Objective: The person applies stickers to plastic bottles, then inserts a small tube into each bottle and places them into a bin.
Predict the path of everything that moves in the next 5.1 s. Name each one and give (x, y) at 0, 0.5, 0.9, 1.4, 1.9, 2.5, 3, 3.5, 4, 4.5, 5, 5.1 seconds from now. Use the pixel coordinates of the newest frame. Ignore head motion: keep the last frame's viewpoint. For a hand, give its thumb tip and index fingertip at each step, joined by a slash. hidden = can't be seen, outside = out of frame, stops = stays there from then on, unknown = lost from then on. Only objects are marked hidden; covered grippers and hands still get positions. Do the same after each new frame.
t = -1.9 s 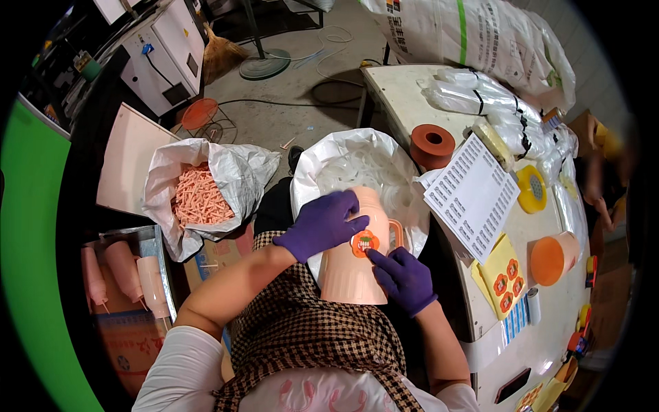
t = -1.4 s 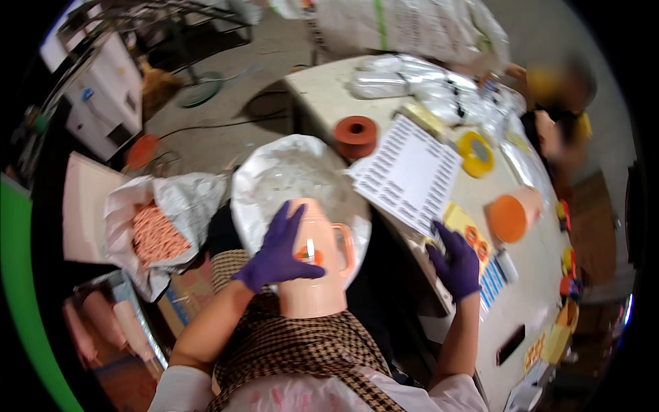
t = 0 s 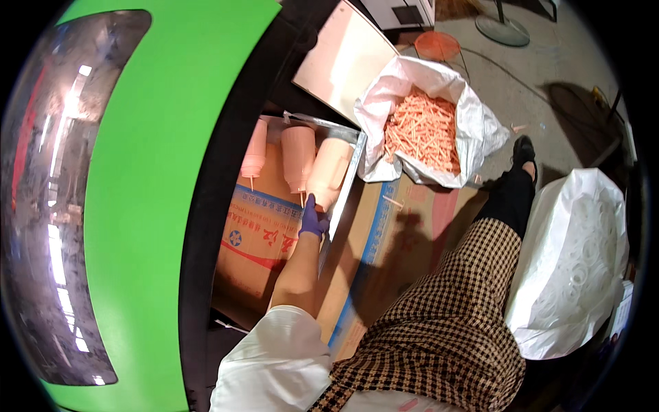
peach plastic jug with handle: hidden hidden (296, 186) (409, 276) (488, 244) (487, 259) (446, 150) (469, 236) (506, 250) (502, 251) (557, 292) (559, 291)
left hand: (311, 193)/(321, 194) (221, 234)/(217, 235) (263, 223)/(265, 220) (371, 280)/(364, 263) (460, 285)/(421, 163) (492, 314)/(515, 263) (453, 180)/(410, 103) (475, 276)/(481, 206) (504, 309)/(542, 261) (503, 316)/(543, 272) (504, 350)/(508, 364) (506, 351)/(510, 365)

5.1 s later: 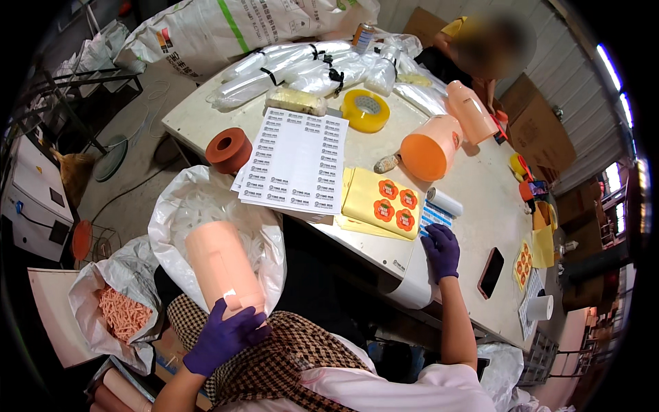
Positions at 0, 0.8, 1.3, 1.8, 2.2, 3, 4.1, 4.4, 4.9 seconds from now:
peach plastic jug with handle: (224, 269) (232, 272) (233, 274) (195, 292) (230, 291) (221, 278) stops
orange flower sticker: hidden hidden hidden hidden hidden hidden (386, 209) (400, 199) (257, 256)
left hand: (254, 333)/(269, 329) (258, 330)/(276, 325) (256, 330)/(280, 326) (183, 351)/(170, 338) (193, 247)/(200, 237) (363, 256)/(378, 237) (382, 242)/(389, 216) (380, 241)/(388, 211) (242, 274)/(264, 263)
right hand: (424, 240)/(429, 227) (318, 253)/(321, 247) (205, 236)/(213, 232) (215, 226)/(211, 225) (366, 175)/(368, 165) (413, 189)/(414, 176) (400, 214)/(401, 201) (403, 197)/(400, 189) (283, 285)/(267, 264)

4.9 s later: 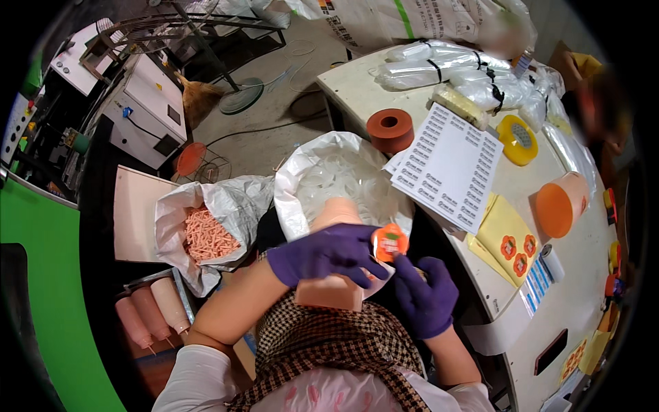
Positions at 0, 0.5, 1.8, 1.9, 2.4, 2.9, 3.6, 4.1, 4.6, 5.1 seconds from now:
peach plastic jug with handle: (334, 257) (330, 266) (338, 257) (338, 257) (348, 275) (351, 276) (340, 254) hidden hidden hidden
peach plastic jug with handle: hidden hidden hidden hidden (199, 382) (199, 382) (199, 382) (199, 382) (202, 384) (171, 349)
orange flower sticker: (389, 243) (349, 253) (346, 249) (346, 249) hidden hidden (366, 242) hidden hidden hidden
small logo label: hidden hidden hidden hidden (340, 263) (338, 259) (308, 246) hidden hidden hidden
left hand: (373, 256)/(395, 253) (353, 243)/(345, 236) (360, 174)/(362, 167) (331, 189)/(331, 183) (347, 206)/(340, 204) (349, 206)/(345, 204) (295, 189)/(303, 186) (260, 291)/(257, 281) (219, 360)/(211, 350) (190, 355)/(179, 346)
right hand: (400, 281)/(399, 256) (357, 278)/(351, 256) (477, 177)/(470, 170) (474, 179)/(469, 170) (366, 279)/(352, 262) (360, 276)/(344, 259) (403, 293)/(413, 210) unknown

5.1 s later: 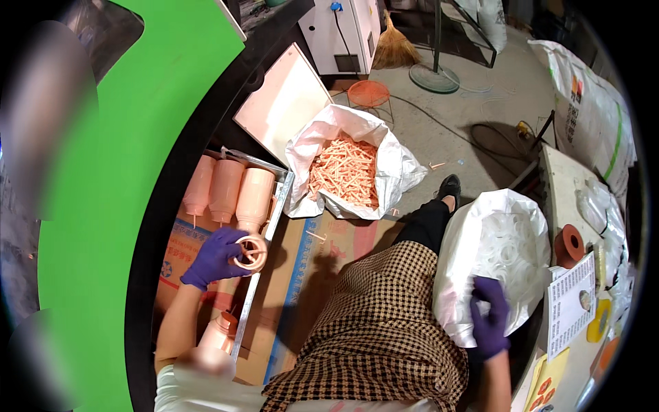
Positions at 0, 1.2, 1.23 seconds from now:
peach plastic jug with handle: (239, 254) (391, 255) (392, 254)
left hand: (250, 270)/(245, 255) (405, 297)/(404, 260) (407, 295)/(406, 256)
right hand: (471, 302)/(475, 281) (391, 311)/(396, 297) (395, 310)/(401, 294)

